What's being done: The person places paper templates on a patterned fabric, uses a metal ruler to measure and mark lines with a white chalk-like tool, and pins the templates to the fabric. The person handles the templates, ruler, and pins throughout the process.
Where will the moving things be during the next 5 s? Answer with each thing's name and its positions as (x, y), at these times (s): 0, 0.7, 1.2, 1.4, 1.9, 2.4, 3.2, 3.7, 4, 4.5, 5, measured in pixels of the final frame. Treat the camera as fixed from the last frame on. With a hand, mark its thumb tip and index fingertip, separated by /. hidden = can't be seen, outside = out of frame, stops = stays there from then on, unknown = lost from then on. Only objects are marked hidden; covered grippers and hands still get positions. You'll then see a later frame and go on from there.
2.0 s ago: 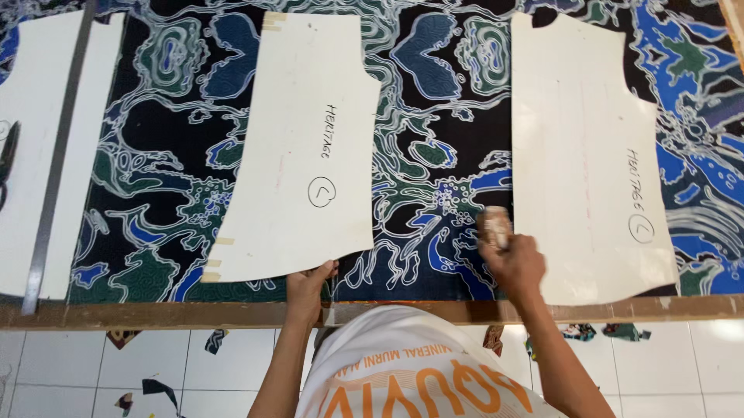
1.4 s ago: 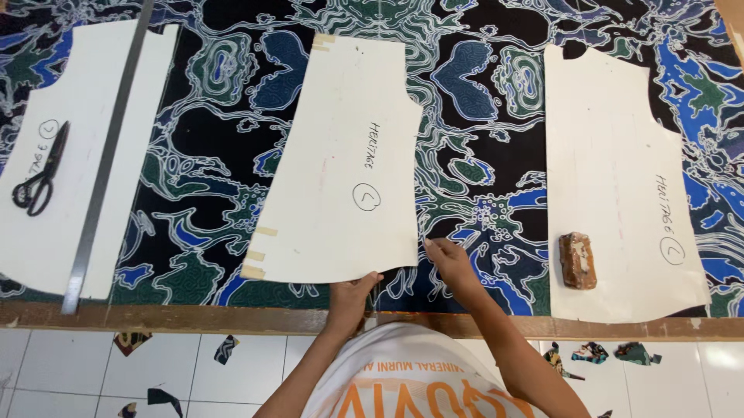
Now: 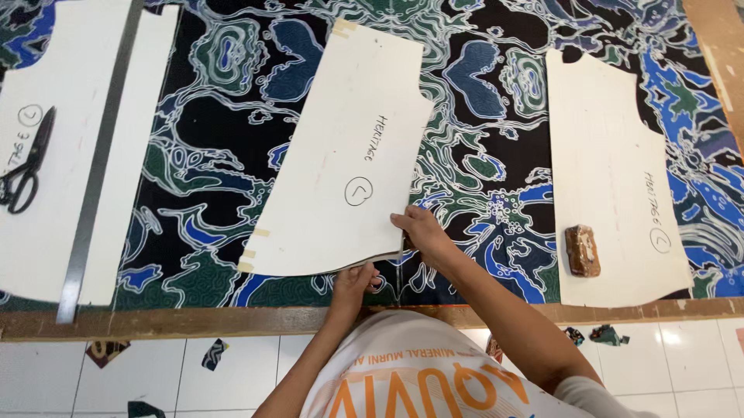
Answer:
large folding white paper template with taped seam: (346, 157) (304, 124) (385, 175) (390, 184) (391, 193) (391, 195) (395, 153) (398, 157) (402, 162) (396, 160) (396, 160)
brown wrapped brick weight: (582, 251) (582, 251) (582, 251) (582, 251) (582, 251) (582, 251) (582, 251) (582, 251) (582, 251) (591, 237) (429, 177)
left hand: (369, 265)/(373, 268) (302, 219)/(305, 210) (269, 241)/(283, 210) (292, 266)/(299, 238) (292, 275)/(300, 247) (291, 275)/(300, 248) (294, 263)/(299, 240) (295, 262)/(302, 241) (296, 268)/(305, 243) (323, 268)/(304, 246) (322, 267)/(304, 246)
right hand: (394, 216)/(390, 221) (476, 101)/(478, 108) (533, 187)/(541, 191) (517, 206)/(523, 213) (513, 214)/(520, 220) (512, 216)/(519, 222) (520, 222)/(528, 232) (522, 230)/(531, 239) (526, 236)/(539, 240) (574, 250)/(608, 261) (427, 194)/(457, 188)

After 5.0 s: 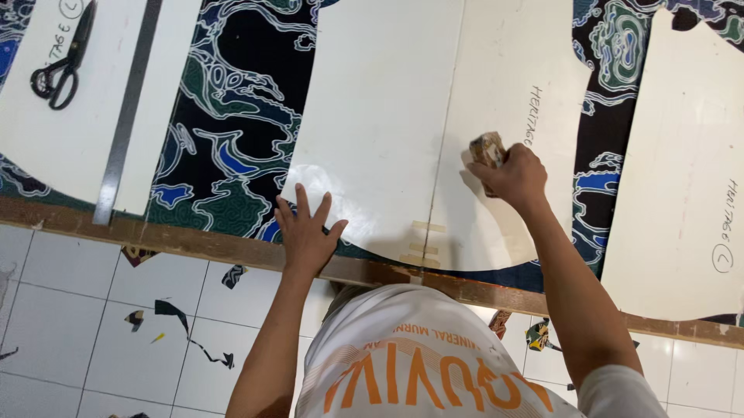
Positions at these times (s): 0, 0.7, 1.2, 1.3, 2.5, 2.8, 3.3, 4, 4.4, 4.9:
brown wrapped brick weight: (488, 156) (406, 177) stops
long metal ruler: (135, 81) (135, 81) (122, 8) (132, 10) (241, 78) (244, 106) (246, 117) (262, 117) (256, 133) (250, 141)
left hand: (344, 222)/(327, 195) (183, 197)/(168, 186) (98, 173)/(78, 169) (107, 176)/(86, 170) (203, 223)/(202, 231) (218, 192)/(213, 197) (209, 132)/(214, 120) (253, 98)/(261, 69) (250, 98)/(257, 71) (252, 101)/(252, 69)
right hand: (473, 167)/(506, 166) (461, 186)/(464, 196) (332, 228)/(329, 231) (304, 235)/(303, 240) (192, 272)/(210, 270) (187, 311)/(206, 311) (199, 317)/(215, 318) (199, 319)/(216, 322) (204, 318)/(222, 317) (206, 311)/(224, 314)

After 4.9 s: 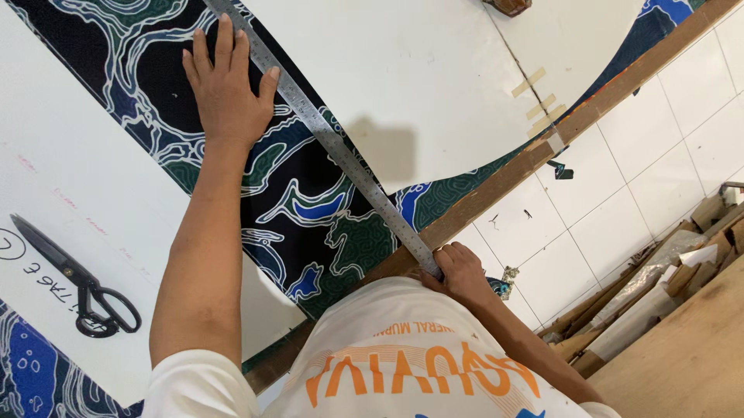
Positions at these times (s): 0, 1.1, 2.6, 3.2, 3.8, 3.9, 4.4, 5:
long metal ruler: (308, 114) (261, 31) outside outside (120, 6) (141, 21) (184, 58) (222, 103)
small white tailor's chalk: hidden hidden outside (269, 18) (358, 153) (360, 146) (346, 152) (406, 160)
left hand: (277, 71)/(241, 36) (280, 49)/(276, 18) (285, 68)/(283, 38) (293, 73)/(272, 44) (283, 71)/(279, 35) (283, 75)/(281, 41) (338, 129)/(325, 100) (351, 135)/(331, 104)
right hand: (422, 274)/(440, 266) (390, 192)/(395, 161) outside (283, 24)/(281, 29) (367, 161)/(367, 160) (366, 149)/(363, 145) (360, 160)/(352, 155) (396, 205)/(397, 206)

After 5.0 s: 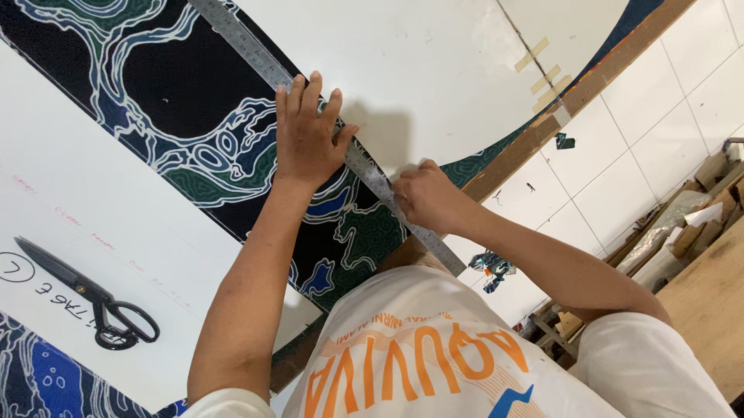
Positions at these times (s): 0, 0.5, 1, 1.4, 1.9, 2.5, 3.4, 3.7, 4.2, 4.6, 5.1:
long metal ruler: (302, 104) (336, 108) (358, 87) (406, 186) stops
small white tailor's chalk: (414, 157) (465, 165) (430, 140) hidden hidden hidden hidden hidden hidden hidden hidden
left hand: (357, 128)/(337, 95) (372, 121)/(360, 84) (410, 133)/(400, 94) (407, 135)/(397, 97) (410, 141)/(400, 105) (392, 140)/(387, 107) (451, 149)/(436, 126) (460, 146)/(437, 123) (465, 149)/(445, 124) (565, 110)/(558, 83) (574, 102)/(564, 83)
right hand: (401, 200)/(402, 201) (475, 169)/(468, 162) (455, 144)/(439, 141) (437, 148)/(431, 149) (463, 143)/(455, 147) (414, 151)/(408, 152) (481, 131)/(474, 134) (478, 129)/(477, 132) (601, 89)/(597, 82) (622, 68)/(606, 69) (623, 56)/(618, 56)

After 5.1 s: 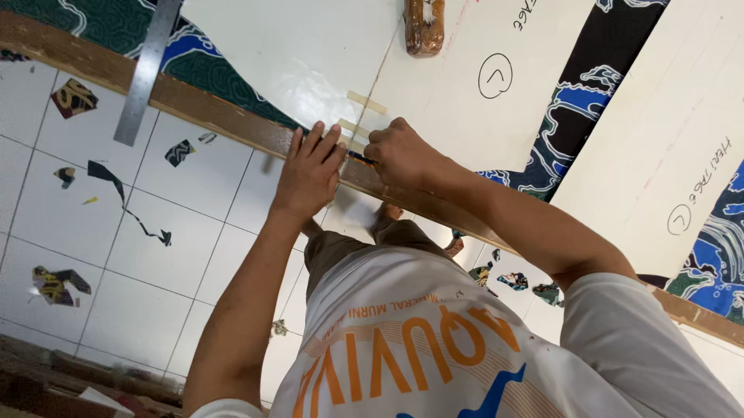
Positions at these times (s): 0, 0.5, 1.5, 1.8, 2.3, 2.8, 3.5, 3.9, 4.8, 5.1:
small white tailor's chalk: hidden (435, 163) hidden hidden (536, 175) (527, 192) (561, 164) (566, 185) (556, 178) (553, 176)
left hand: (336, 168)/(342, 147) (379, 171)/(382, 148) (432, 197)/(426, 184) (479, 202)/(477, 183) (483, 198)/(483, 187) (504, 168)/(498, 172) (558, 161)/(556, 160) (546, 171)/(555, 169) (532, 176)/(536, 175) (530, 174)/(538, 174)
right hand: (380, 166)/(379, 165) (446, 167)/(436, 163) (497, 178)/(492, 177) (497, 177)/(495, 178) (542, 178)/(539, 172) (533, 199)/(528, 195) (566, 169)/(570, 167) (564, 197)/(569, 183) (556, 201)/(558, 190) (552, 185)/(556, 177)

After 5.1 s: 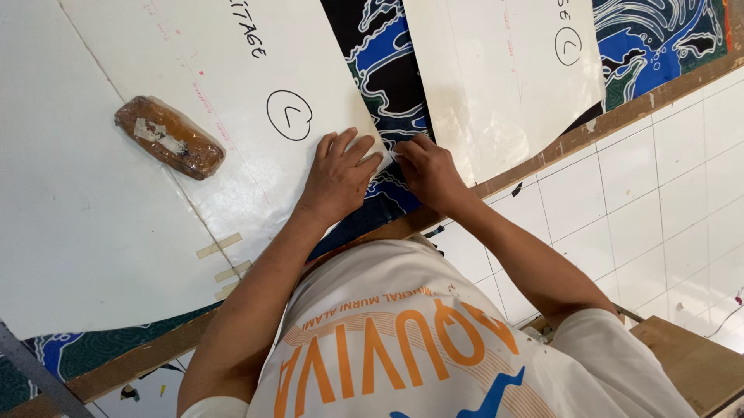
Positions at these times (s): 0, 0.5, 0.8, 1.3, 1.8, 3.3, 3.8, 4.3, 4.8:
small white tailor's chalk: (393, 152) hidden hidden hidden (399, 166) (327, 170) (340, 182) (352, 27) outside
left hand: (372, 171)/(380, 161) (364, 169)/(380, 159) (363, 164)/(383, 155) (369, 160)/(386, 149) (352, 152)/(374, 142) outside outside outside outside
right hand: (401, 158)/(396, 150) (397, 164)/(393, 157) (411, 192)/(407, 185) (424, 189)/(423, 175) (404, 167)/(404, 169) (331, 176)/(334, 168) (345, 192)/(347, 187) (357, 34)/(358, 27) outside

